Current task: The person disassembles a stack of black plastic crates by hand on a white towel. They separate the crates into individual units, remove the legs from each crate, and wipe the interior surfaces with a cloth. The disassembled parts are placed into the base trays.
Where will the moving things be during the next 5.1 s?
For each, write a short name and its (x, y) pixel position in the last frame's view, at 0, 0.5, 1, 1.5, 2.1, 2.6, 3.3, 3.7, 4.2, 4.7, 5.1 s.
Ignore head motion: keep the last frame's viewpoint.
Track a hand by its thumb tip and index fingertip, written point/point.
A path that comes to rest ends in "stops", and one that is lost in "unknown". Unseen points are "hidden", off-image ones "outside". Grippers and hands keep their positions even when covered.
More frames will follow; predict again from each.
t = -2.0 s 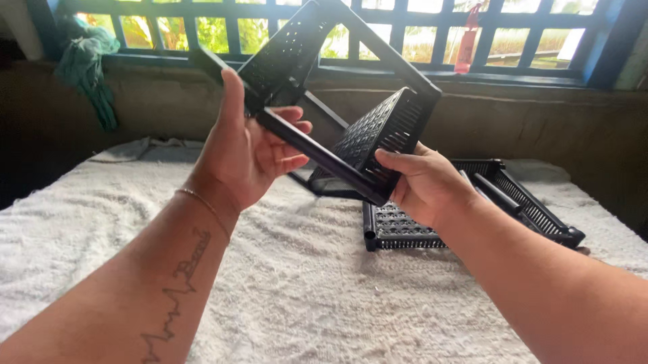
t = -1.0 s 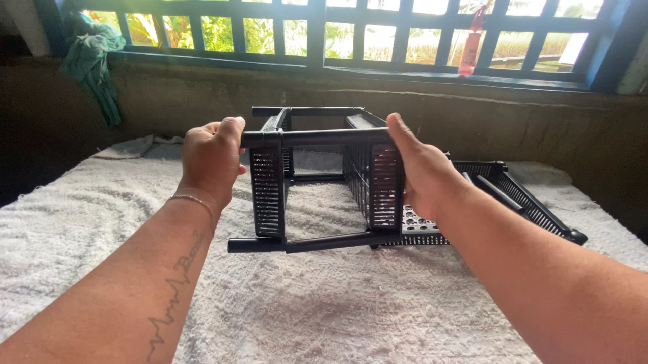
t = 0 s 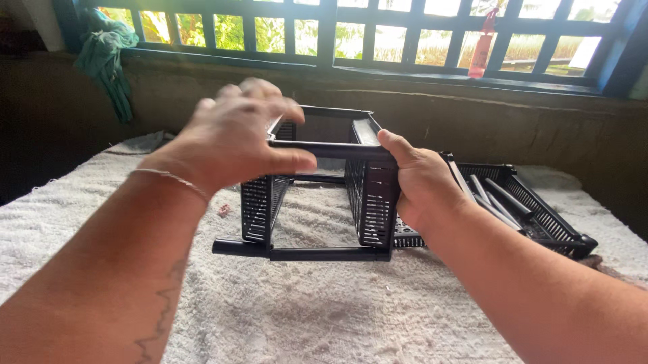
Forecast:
black plastic crate: (263, 190) (255, 185) (263, 156) (283, 148) (234, 88) (254, 152) (255, 151) (245, 125) (264, 109) (279, 122) (283, 118)
black plastic crate: (372, 187) (364, 186) (371, 163) (378, 145) (354, 73) (360, 152) (375, 164) (373, 144) (382, 119) (392, 113) (409, 87)
left hand: (301, 164)/(290, 120) (267, 174)/(265, 152) (261, 170)/(261, 151) (264, 157)/(264, 138) (242, 91)/(196, 65) (212, 78)/(224, 86) (204, 62)/(211, 83) (181, 30)/(180, 66) (194, 53)/(204, 86) (266, 113)/(266, 50) (258, 99)/(258, 28)
right hand: (385, 132)/(373, 145) (375, 138)/(363, 149) (372, 135)/(363, 150) (376, 115)/(366, 129) (365, 166)/(355, 150) (364, 199)/(356, 181) (395, 98)/(382, 107) (400, 92)/(390, 97) (394, 104)/(387, 105) (398, 86)/(390, 88) (412, 91)/(402, 86)

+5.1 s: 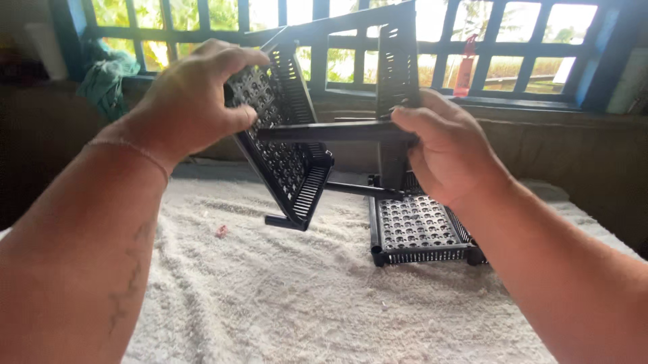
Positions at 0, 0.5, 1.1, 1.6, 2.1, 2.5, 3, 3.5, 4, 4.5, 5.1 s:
black plastic crate: (280, 136) (270, 130) (241, 120) (229, 180) (243, 200) stops
black plastic crate: (397, 106) (372, 171) (383, 188) (403, 182) (424, 180) (429, 162) (451, 160) (421, 137) (463, 125) (438, 178) (428, 185)
bunch of long black plastic legs: hidden hidden hidden hidden (367, 135) (337, 172) (367, 201) (377, 218) (362, 162) (346, 209) (383, 184)
left hand: (257, 119)/(258, 55) (261, 112)/(239, 82) (191, 96)/(200, 78) (152, 132)/(157, 128) (368, 133)/(349, 124) (364, 134)/(341, 185) (411, 228)/(394, 218) (414, 239)/(385, 244) (371, 175)/(367, 169) (347, 221)/(344, 210) (405, 204)/(398, 180)
right hand: (399, 110)/(391, 105) (369, 145)/(377, 140) (410, 117)/(392, 132) (428, 143)/(415, 133) (422, 145)/(413, 141) (440, 145)/(428, 138) (481, 114)/(466, 111) (430, 159)/(421, 160) (510, 121)/(489, 118) (540, 114)/(500, 114) (445, 143)/(426, 163)

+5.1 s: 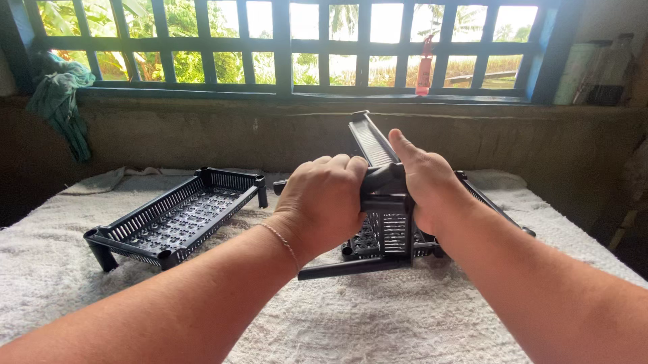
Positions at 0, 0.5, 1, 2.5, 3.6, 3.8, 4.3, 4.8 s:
black plastic crate: (385, 182) (408, 140) (400, 136) (415, 99) (359, 191) (345, 199) (309, 190) (309, 190)
black plastic crate: (380, 235) (380, 235) (380, 235) (380, 235) (380, 235) (332, 249) (337, 259) (337, 259)
bunch of long black plastic legs: (339, 185) (344, 172) (347, 196) (318, 223) (267, 201) (260, 183) (351, 194) (470, 169)
left hand: (362, 203)/(354, 180) (338, 197)/(336, 187) (369, 223)/(366, 197) (338, 244)/(340, 224) (290, 181)/(287, 183) (281, 160)/(282, 164) (368, 168)/(372, 186) (417, 196)/(389, 188)
right hand: (397, 141)/(382, 161) (461, 116)/(442, 120) (414, 110)/(400, 115) (422, 92)/(414, 100) (378, 246)/(369, 233) (360, 254)/(357, 234) (347, 218)/(346, 201) (462, 193)/(480, 169)

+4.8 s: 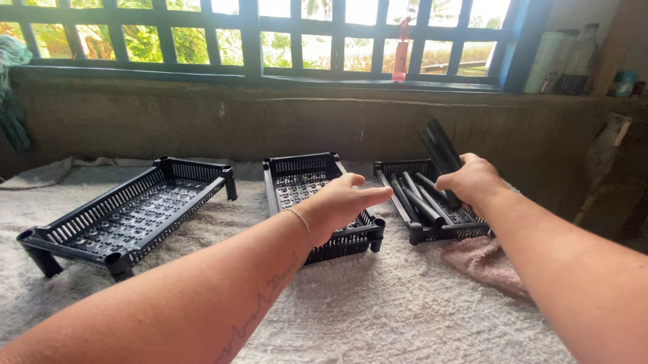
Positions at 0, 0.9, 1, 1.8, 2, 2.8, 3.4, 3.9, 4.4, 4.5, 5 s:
black plastic crate: (134, 215) (134, 215) (134, 215) (134, 215) (121, 219) (291, 151) (333, 145) (331, 159) (241, 179) (239, 184) (213, 139)
black plastic crate: (309, 187) (302, 169) (304, 168) (304, 218) stops
black plastic crate: (336, 246) (318, 216) (319, 214) (320, 244) stops
bunch of long black plastic legs: (446, 162) (439, 205) stops
short black plastic leg: hidden hidden hidden hidden (223, 195) (388, 193) (426, 204) (430, 204) (380, 195) (376, 190) (375, 211)
left hand: (392, 190)/(363, 182) (280, 190)/(284, 187) (280, 180)/(282, 177) (198, 214)/(198, 197) (160, 229)/(155, 219) (266, 174)/(274, 169) (235, 114)/(172, 53) (215, 146)/(223, 175) (345, 192)/(319, 181) (341, 180)/(321, 191) (303, 136)/(282, 143)
right hand: (436, 186)/(454, 161) (351, 197)/(368, 177) (352, 196)/(371, 173) (335, 237)/(331, 224) (336, 238)/(331, 229) (377, 173)/(373, 181) (429, 166)/(409, 200) (404, 184)/(417, 192) (347, 188)/(350, 191) (346, 191)/(350, 197) (351, 210)/(357, 222)

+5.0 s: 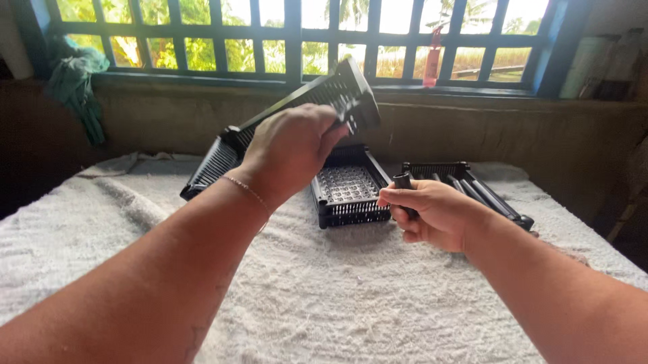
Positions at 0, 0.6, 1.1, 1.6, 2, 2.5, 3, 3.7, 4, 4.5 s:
black plastic crate: (283, 126) (336, 158) (379, 120) (351, 142) (402, 120) (388, 117) (374, 117) (359, 111) (353, 128) (383, 132)
short black plastic leg: (406, 196) (335, 240) (421, 167) (403, 167) (425, 159) (416, 171) (411, 171) (448, 168) hidden hidden
short black plastic leg: hidden (311, 258) (389, 166) (385, 162) (402, 163) (397, 163) (391, 159) (440, 174) hidden hidden
short black plastic leg: hidden hidden hidden hidden hidden hidden hidden (321, 194) (355, 202) (380, 203)
left hand: (348, 127)/(330, 134) (382, 64)/(375, 75) (393, 137)/(365, 133) (401, 126)/(368, 133) (406, 123)/(384, 124) (402, 137)/(379, 137) (397, 135)/(373, 133) (358, 90)/(342, 105) (325, 69)/(329, 97) (395, 103)/(389, 96)
right hand: (384, 194)/(389, 206) (318, 263)/(321, 259) (398, 165)/(376, 166) (374, 175)/(382, 186) (406, 149)/(390, 168) (389, 175)/(399, 189) (382, 173)/(389, 183) (422, 175)/(439, 187) (450, 176)/(472, 174) (362, 215)/(378, 223)

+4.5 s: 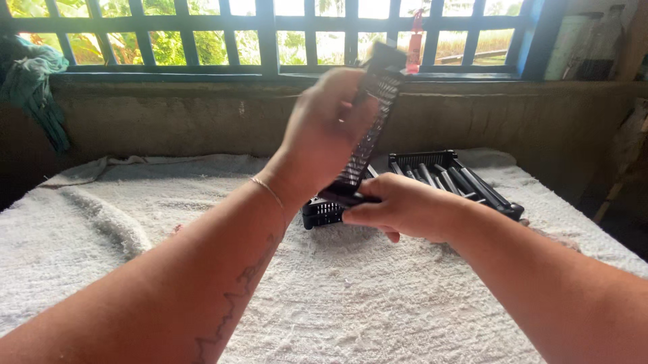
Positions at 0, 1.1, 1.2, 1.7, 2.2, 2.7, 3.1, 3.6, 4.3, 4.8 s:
black plastic crate: (362, 126) (321, 109) (309, 129) (318, 129) (360, 94) (379, 92) (303, 144) (313, 164) (314, 151) (327, 141)
short black plastic leg: (364, 201) (443, 164) (442, 172) hidden hidden hidden hidden hidden hidden hidden
short black plastic leg: hidden (282, 231) (301, 236) (344, 238) (377, 166) (387, 172) (461, 162) hidden hidden hidden
left hand: (375, 94)/(369, 86) (327, 68)/(311, 101) (303, 46)/(302, 87) (316, 20)/(319, 46) (374, 125)/(350, 143) (371, 123)/(356, 134) (337, 153)/(323, 160) (377, 189)/(356, 157) (343, 178)/(342, 176) (353, 168)/(357, 169)
right hand: (346, 215)/(364, 223) (444, 152)/(435, 165) (446, 153)/(442, 164) (333, 241)/(342, 246) (388, 142)/(371, 170) (386, 145)/(378, 185) (455, 162)/(451, 170) (416, 193)/(417, 188) (401, 158)/(371, 114) (392, 185)/(392, 174)

